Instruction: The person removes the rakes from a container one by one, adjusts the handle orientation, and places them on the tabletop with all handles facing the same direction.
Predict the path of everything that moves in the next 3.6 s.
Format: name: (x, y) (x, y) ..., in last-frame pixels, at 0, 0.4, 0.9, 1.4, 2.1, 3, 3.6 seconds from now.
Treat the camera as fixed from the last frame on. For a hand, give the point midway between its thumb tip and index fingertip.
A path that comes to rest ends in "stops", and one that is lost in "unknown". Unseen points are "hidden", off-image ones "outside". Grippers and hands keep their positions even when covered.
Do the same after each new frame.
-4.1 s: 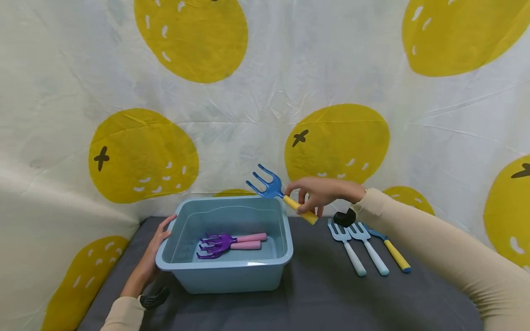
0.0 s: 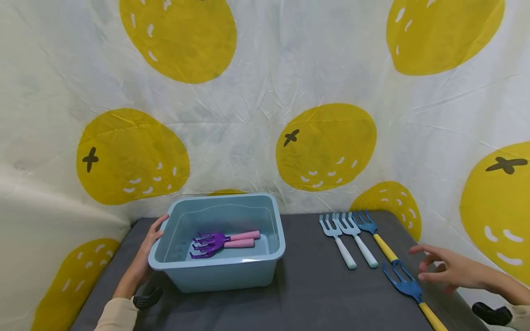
right hand: (421, 266) (386, 226) (342, 199) (300, 191) (256, 202) (227, 236) unknown

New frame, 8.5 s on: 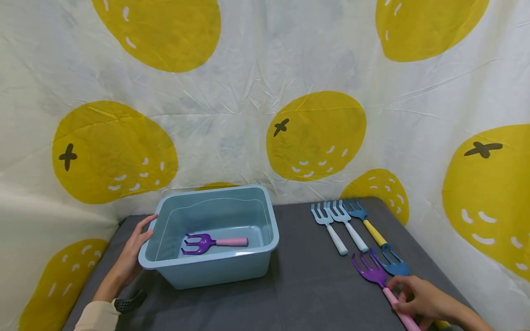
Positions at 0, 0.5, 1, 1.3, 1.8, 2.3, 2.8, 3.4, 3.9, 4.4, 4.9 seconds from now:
right hand: (396, 301) (397, 303) (378, 263) (352, 234) (306, 206) (273, 198) (236, 206) (217, 230) (224, 245) (229, 245) (231, 245)

